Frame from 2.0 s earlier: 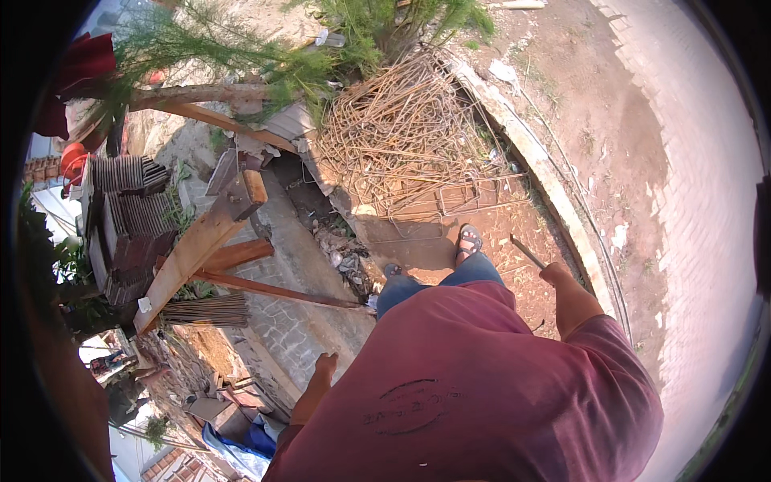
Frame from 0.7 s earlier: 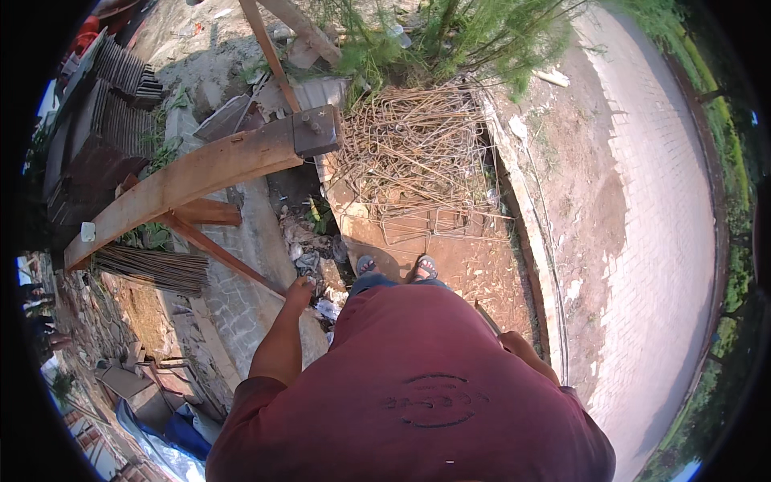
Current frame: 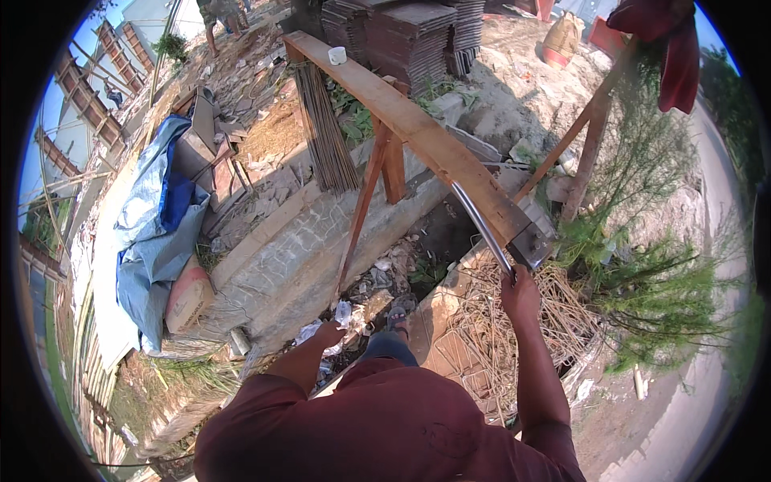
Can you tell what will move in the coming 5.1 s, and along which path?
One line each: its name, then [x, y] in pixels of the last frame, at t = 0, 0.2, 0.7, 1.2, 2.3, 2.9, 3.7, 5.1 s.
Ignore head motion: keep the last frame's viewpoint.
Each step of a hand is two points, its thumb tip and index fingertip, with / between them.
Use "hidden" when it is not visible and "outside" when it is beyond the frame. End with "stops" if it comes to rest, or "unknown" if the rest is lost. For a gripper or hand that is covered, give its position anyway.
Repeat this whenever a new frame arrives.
chrome rebar bending wrench: [484, 231] [471, 161] [469, 159] [473, 157] [475, 161] [469, 161] [465, 153] [585, 271]
thin rusty rebar rod: hidden hidden hidden hidden [346, 157] [362, 188] [337, 194] [468, 278]
left hand: [344, 334]/[337, 326] [326, 346]/[319, 346] [357, 275]/[356, 278] [358, 195]/[355, 200] [358, 191]/[356, 195] [392, 251]/[389, 254] [348, 243]/[356, 248] [428, 353]/[418, 336]
right hand: [504, 277]/[512, 273] [499, 200]/[504, 193] [471, 173]/[484, 168] [473, 177]/[488, 169] [474, 180]/[487, 170] [471, 179]/[484, 169] [468, 170]/[478, 168] [564, 294]/[570, 298]

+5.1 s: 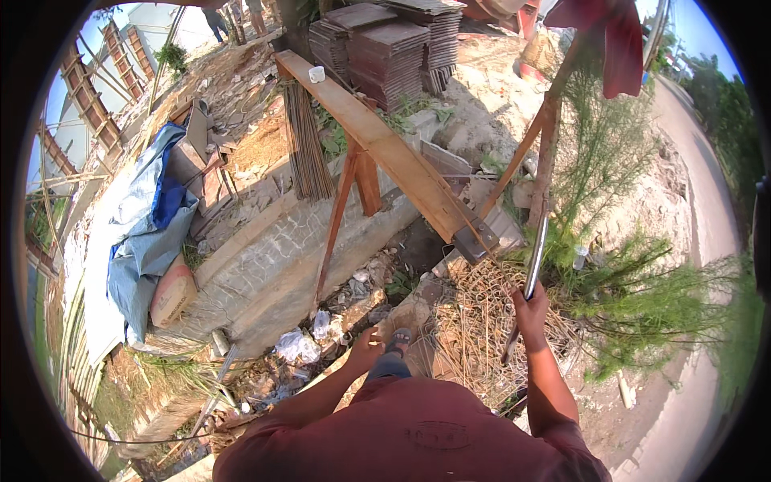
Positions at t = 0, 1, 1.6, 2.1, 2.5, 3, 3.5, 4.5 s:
chrome rebar bending wrench: [535, 263] [558, 310] [564, 332] [566, 334] [559, 321] [559, 316] [560, 299] [532, 255]
thin rusty rebar rod: [424, 275] [469, 228] [462, 219] [467, 219] [463, 220] [466, 226] [461, 232] [459, 227]
left hand: [384, 345]/[376, 329] [448, 184]/[437, 165] [443, 188]/[431, 170] [446, 187]/[434, 164] [445, 185]/[431, 168] [445, 185]/[430, 167] [436, 184]/[424, 164] [438, 181]/[427, 162]
right hand: [514, 286]/[521, 291] [543, 338]/[550, 347] [549, 353]/[555, 359] [547, 355]/[552, 359] [541, 349]/[548, 355] [545, 344]/[550, 350] [576, 308]/[582, 305] [546, 245]/[546, 245]

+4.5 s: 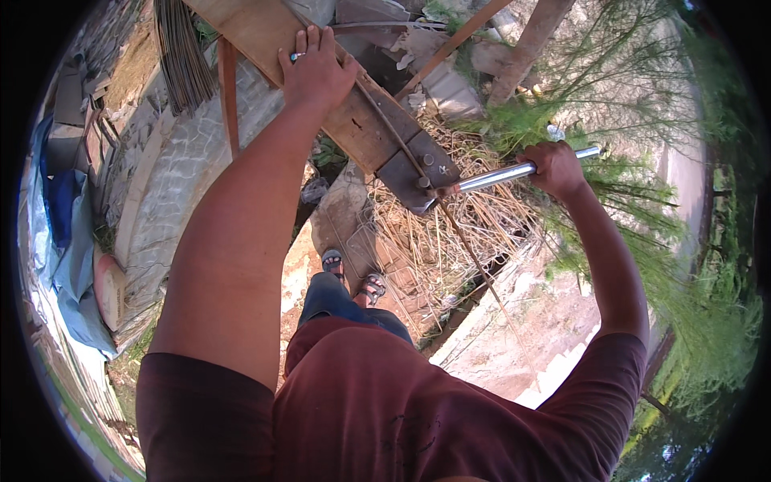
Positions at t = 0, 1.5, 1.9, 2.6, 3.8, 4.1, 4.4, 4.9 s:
chrome rebar bending wrench: [506, 174] [510, 188] [503, 189] hidden [487, 221] [455, 253] [453, 255] [430, 262]
thin rusty rebar rod: [388, 125] [395, 131] [425, 226] [416, 336] [417, 144] [420, 133] [418, 131] [421, 151]
left hand: [346, 55]/[325, 26] [352, 53]/[325, 26] [353, 41]/[324, 23] [411, 436]/[417, 435] [300, 393]/[296, 394] [217, 348]/[214, 351] [216, 342]/[212, 342] [194, 302]/[191, 308]
right hand: [529, 162]/[528, 162] [567, 184]/[569, 184] [552, 236]/[555, 230] [565, 228]/[572, 223] [519, 272]/[534, 270] [459, 311]/[471, 311] [473, 315]/[468, 322] [431, 315]/[428, 331]

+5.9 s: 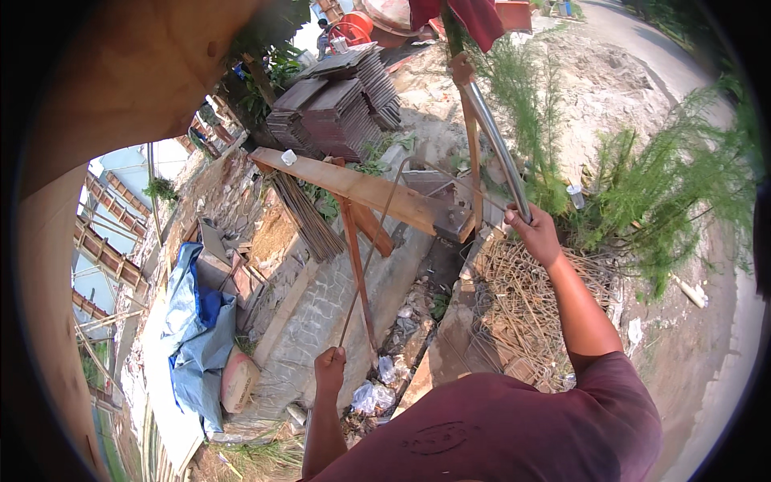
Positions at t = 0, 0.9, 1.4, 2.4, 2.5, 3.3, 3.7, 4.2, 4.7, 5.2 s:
chrome rebar bending wrench: [500, 151] [525, 211] [533, 223] [527, 223] [540, 227] [534, 227] [533, 228] [524, 219] [515, 215] [510, 235]
thin rusty rebar rod: [422, 161] [450, 226] [451, 217] [444, 211] [447, 213] [448, 216] [447, 215] [441, 210] [445, 215] [443, 223]
left hand: [342, 348]/[342, 365] [390, 312]/[390, 326] [385, 281]/[379, 294] [398, 243]/[395, 252] [398, 245]/[394, 253] [396, 245]/[391, 254] [395, 246]/[390, 255] [390, 239]/[382, 229] [509, 369]/[507, 364] [433, 378]/[437, 389]
right hand: [509, 213]/[516, 218] [530, 263]/[536, 266] [538, 268]/[547, 272] [536, 264]/[547, 265] [561, 252]/[572, 254] [558, 190]/[557, 188] [558, 194]/[557, 192] [557, 201]/[559, 199] [555, 213]/[556, 210] [541, 254]/[551, 251]

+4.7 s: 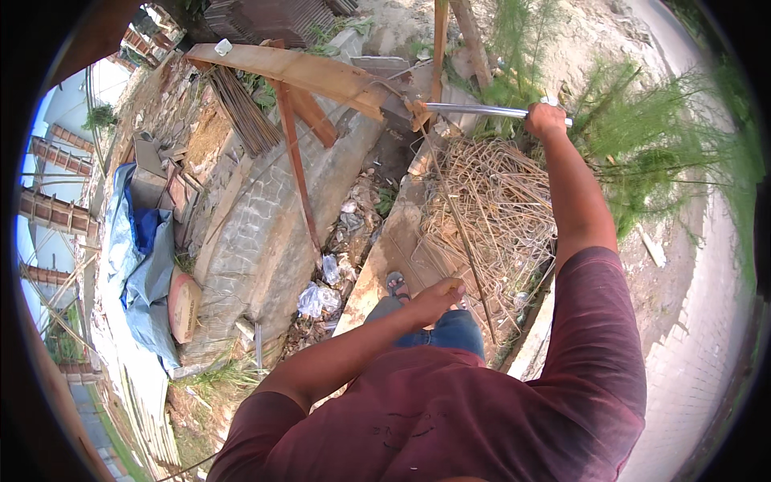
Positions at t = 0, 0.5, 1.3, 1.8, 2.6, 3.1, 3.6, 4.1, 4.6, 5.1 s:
chrome rebar bending wrench: [484, 110] [478, 131] [459, 143] [457, 155] [468, 160] [459, 165] [459, 162] [462, 161] [453, 161] [476, 148]
thin rusty rebar rod: [398, 95] [394, 103] [394, 87] [400, 87] [369, 87] [372, 87] [376, 86] [387, 87] [388, 85] [399, 79]
left hand: [466, 294]/[462, 285] [375, 296]/[381, 309] [322, 283]/[319, 292] [301, 258]/[296, 268] [282, 233]/[281, 240] [279, 235]/[276, 241] [242, 215]/[242, 222] [243, 215]/[242, 222] [244, 213]/[244, 220] [254, 254]/[256, 267]
right hand: [534, 118]/[535, 116] [514, 160]/[525, 159] [496, 178]/[513, 183] [489, 198]/[501, 219] [494, 205]/[502, 229] [481, 217]/[485, 239] [482, 211]/[485, 236] [483, 209]/[493, 235] [466, 213]/[482, 237] [462, 218]/[471, 231]

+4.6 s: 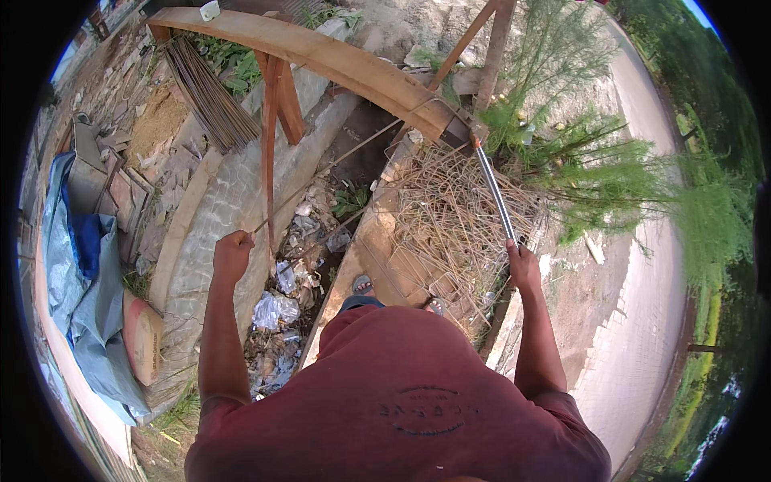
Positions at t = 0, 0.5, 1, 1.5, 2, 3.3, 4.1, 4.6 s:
chrome rebar bending wrench: [495, 193] [526, 187] [559, 111] [585, 204] [560, 164] [504, 125] [532, 185] [522, 159]
thin rusty rebar rod: [452, 110] [482, 114] [530, 30] [463, 9] [389, 52] [325, 50] stops
left hand: [253, 233]/[248, 242] [284, 290]/[284, 305] [462, 225]/[464, 224] [430, 35]/outside [345, 70]/[332, 80] [342, 64]/[330, 50] [335, 64]/[321, 49] [332, 62]/[322, 46]
right hand: [511, 241]/[515, 259] [513, 246]/[516, 256] [501, 178]/[499, 179] [544, 254]/[545, 256] [547, 214]/[548, 212] [498, 168]/[507, 174] [563, 196]/[570, 197] [547, 145]/[548, 142]

